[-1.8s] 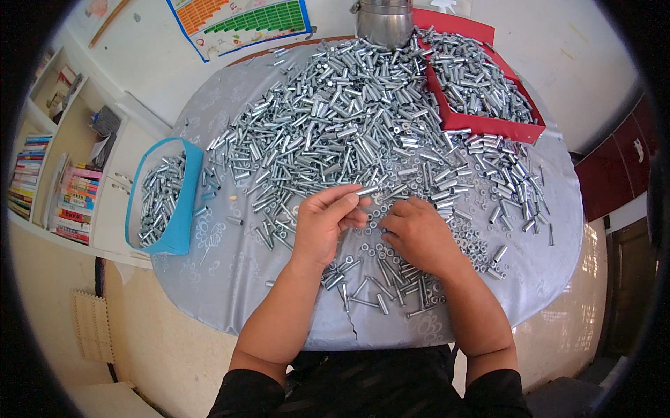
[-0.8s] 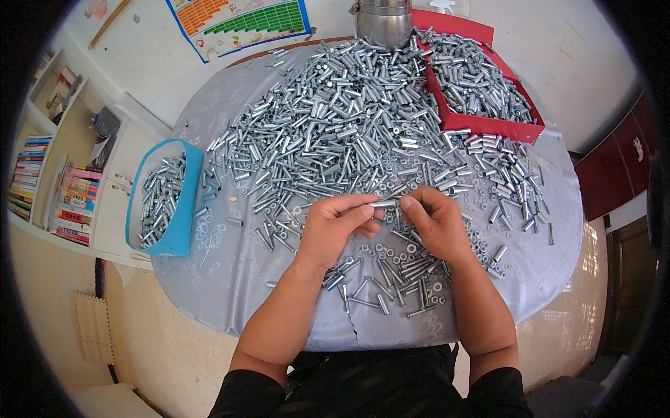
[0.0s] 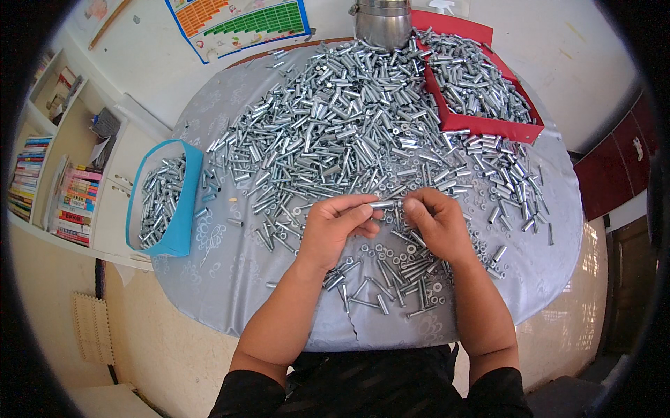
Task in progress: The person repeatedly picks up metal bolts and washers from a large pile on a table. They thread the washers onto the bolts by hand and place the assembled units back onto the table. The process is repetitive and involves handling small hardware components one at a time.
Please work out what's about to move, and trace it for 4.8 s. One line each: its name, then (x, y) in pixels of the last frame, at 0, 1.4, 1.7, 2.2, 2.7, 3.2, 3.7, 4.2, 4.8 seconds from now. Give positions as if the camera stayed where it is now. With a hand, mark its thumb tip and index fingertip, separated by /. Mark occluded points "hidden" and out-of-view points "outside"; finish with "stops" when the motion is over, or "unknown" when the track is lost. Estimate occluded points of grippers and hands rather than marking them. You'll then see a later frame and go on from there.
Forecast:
silver expansion bolt with sleeve: (383, 204) (383, 206) (385, 204) (386, 205) (443, 104) hidden hidden hidden hidden
silver threaded bolt: hidden hidden hidden hidden hidden (404, 237) (402, 235) (399, 219) (384, 212)
right hand: (405, 206)/(404, 208) (399, 214)/(398, 208) (397, 214)/(399, 204) (400, 211)/(399, 204) (464, 159)/(451, 138) (446, 175)/(434, 180) (407, 241)/(413, 232) (405, 229)/(411, 220) (400, 222)/(403, 214)

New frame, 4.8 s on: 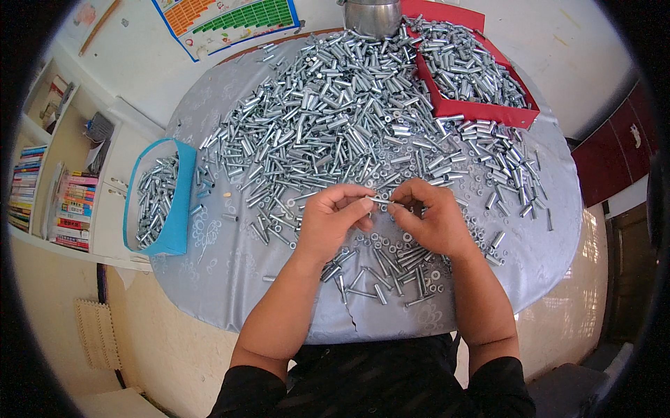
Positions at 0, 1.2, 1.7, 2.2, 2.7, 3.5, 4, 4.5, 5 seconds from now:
silver threaded bolt: (378, 200) (347, 183) (348, 183) (360, 187) (373, 196) (366, 188) (368, 188) (371, 191) (373, 191)
silver metal sleeve: hidden hidden hidden (407, 187) (394, 198) (370, 186) (372, 187) (375, 191) (378, 190)
left hand: (366, 201)/(370, 193) (333, 187)/(334, 179) (333, 187)/(337, 180) (347, 190)/(350, 184) (366, 198)/(372, 190) (357, 190)/(362, 182) (358, 190)/(363, 182) (360, 192)/(365, 184) (362, 194)/(367, 186)
right hand: (395, 210)/(398, 201) (429, 178)/(430, 171) (427, 199)/(425, 185) (411, 195)/(413, 186) (399, 200)/(402, 194) (416, 235)/(411, 234) (416, 240)/(408, 234) (407, 219)/(407, 213) (395, 202)/(399, 197)

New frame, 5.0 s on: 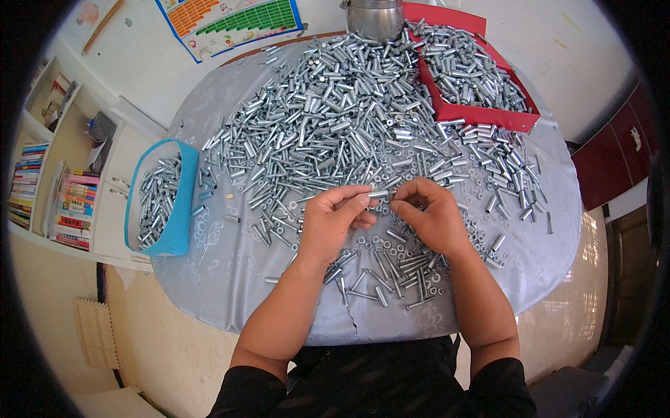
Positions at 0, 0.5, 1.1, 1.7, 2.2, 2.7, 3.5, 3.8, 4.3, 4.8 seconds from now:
silver threaded bolt: (375, 194) (378, 198) (362, 185) (364, 187) (375, 194) (374, 194) (375, 193) (360, 184) (363, 185) (371, 192)
silver metal sleeve: (379, 193) (382, 197) (366, 184) (368, 185) (379, 192) (377, 193) (378, 192) (363, 182) (366, 184) (374, 190)
flat silver washer: (393, 194) (393, 195) (375, 182) (377, 183) (388, 191) (388, 192) (387, 191) (372, 179) (376, 182) (384, 189)
left hand: (364, 197)/(369, 189) (366, 200)/(373, 192) (350, 189)/(355, 181) (353, 190)/(358, 182) (363, 198)/(368, 189) (362, 196)/(367, 188) (361, 196)/(367, 189) (348, 189)/(354, 181) (352, 190)/(356, 181) (359, 195)/(364, 187)
right hand: (396, 205)/(400, 200) (397, 203)/(399, 194) (398, 238)/(392, 226) (396, 225)/(394, 219) (401, 197)/(402, 191) (399, 199)/(399, 191) (399, 200)/(398, 191) (395, 213)/(393, 203) (389, 199)/(392, 193) (395, 195)/(394, 188)

